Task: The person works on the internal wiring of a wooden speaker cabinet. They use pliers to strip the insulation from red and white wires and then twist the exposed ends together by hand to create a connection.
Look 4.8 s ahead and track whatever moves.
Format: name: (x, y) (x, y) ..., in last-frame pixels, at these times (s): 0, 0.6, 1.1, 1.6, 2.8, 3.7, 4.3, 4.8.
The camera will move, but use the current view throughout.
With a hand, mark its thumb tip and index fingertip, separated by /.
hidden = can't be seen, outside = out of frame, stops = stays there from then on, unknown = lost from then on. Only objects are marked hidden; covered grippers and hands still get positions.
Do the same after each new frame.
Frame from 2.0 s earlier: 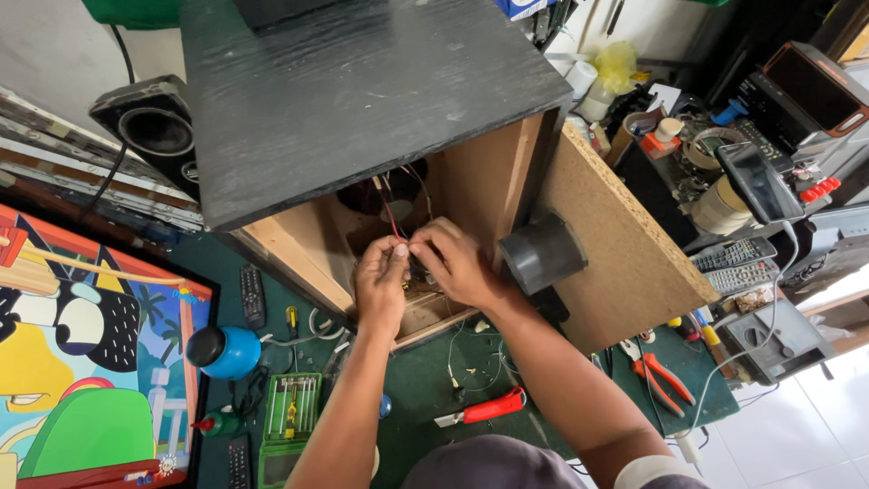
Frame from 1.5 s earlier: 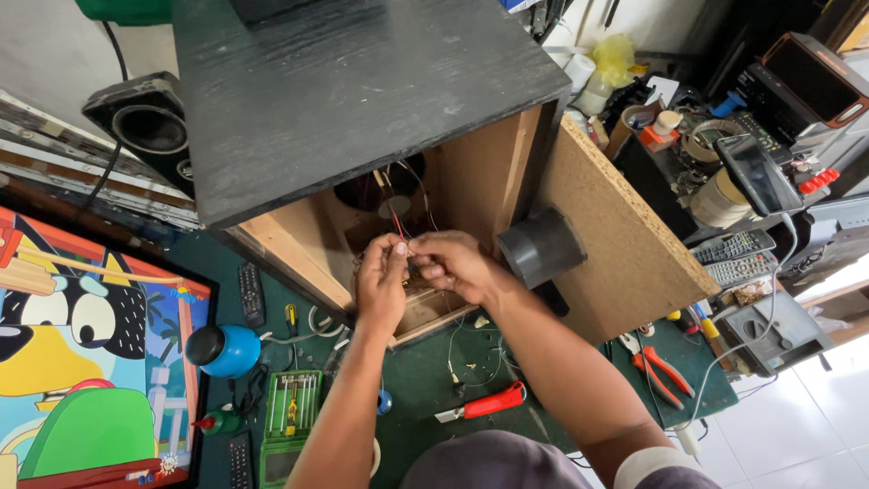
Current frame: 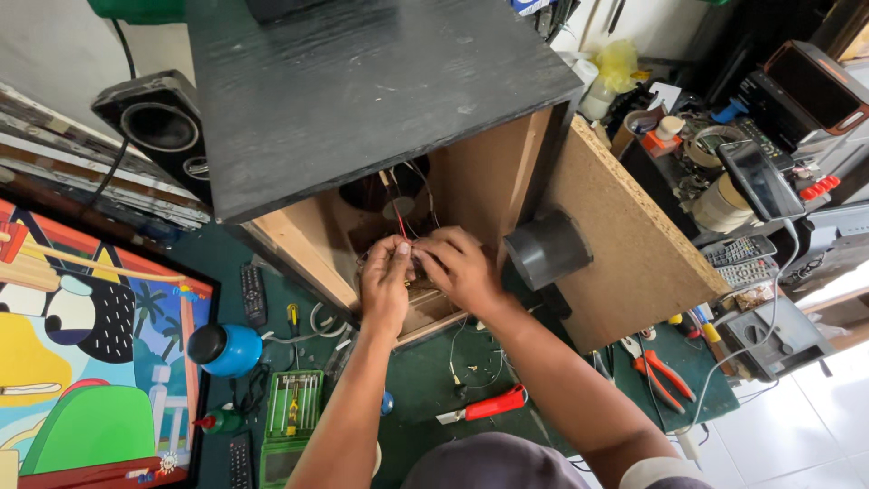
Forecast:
left hand: (402, 247)/(408, 245) (404, 248)/(410, 244) (409, 247)/(414, 244) (402, 247)/(409, 244) (405, 246)/(411, 241) (409, 245)/(415, 240) (392, 244)/(393, 236) (395, 241)/(390, 234)
right hand: (418, 252)/(413, 245) (430, 255)/(425, 241) (424, 247)/(420, 252) (418, 250)/(415, 244) (433, 230)/(422, 238) (426, 253)/(425, 233) (431, 233)/(426, 240) (430, 230)/(427, 232)

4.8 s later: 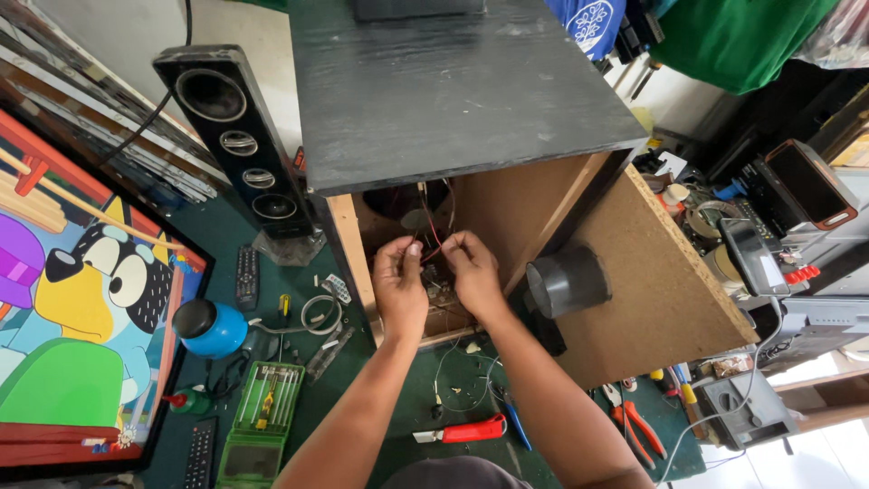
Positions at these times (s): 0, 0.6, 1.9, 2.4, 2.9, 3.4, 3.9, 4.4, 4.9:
red and white speaker wires: (434, 234) (433, 217) (434, 238) (431, 242) (428, 241) (424, 235) (410, 232) (417, 229) (436, 229)
left hand: (414, 249)/(410, 241) (428, 262)/(408, 244) (441, 265)/(441, 260) (430, 265)/(436, 258) (434, 261)/(431, 251) (420, 248)/(422, 243) (403, 247)/(404, 239) (409, 244)/(411, 237) (422, 245)/(427, 239)
right hand: (448, 245)/(444, 247) (431, 235)/(431, 230) (460, 253)/(456, 256) (457, 254)/(452, 255) (440, 255)/(434, 256) (449, 242)/(448, 231) (413, 233)/(410, 223) (419, 239)/(417, 236) (443, 240)/(441, 240)

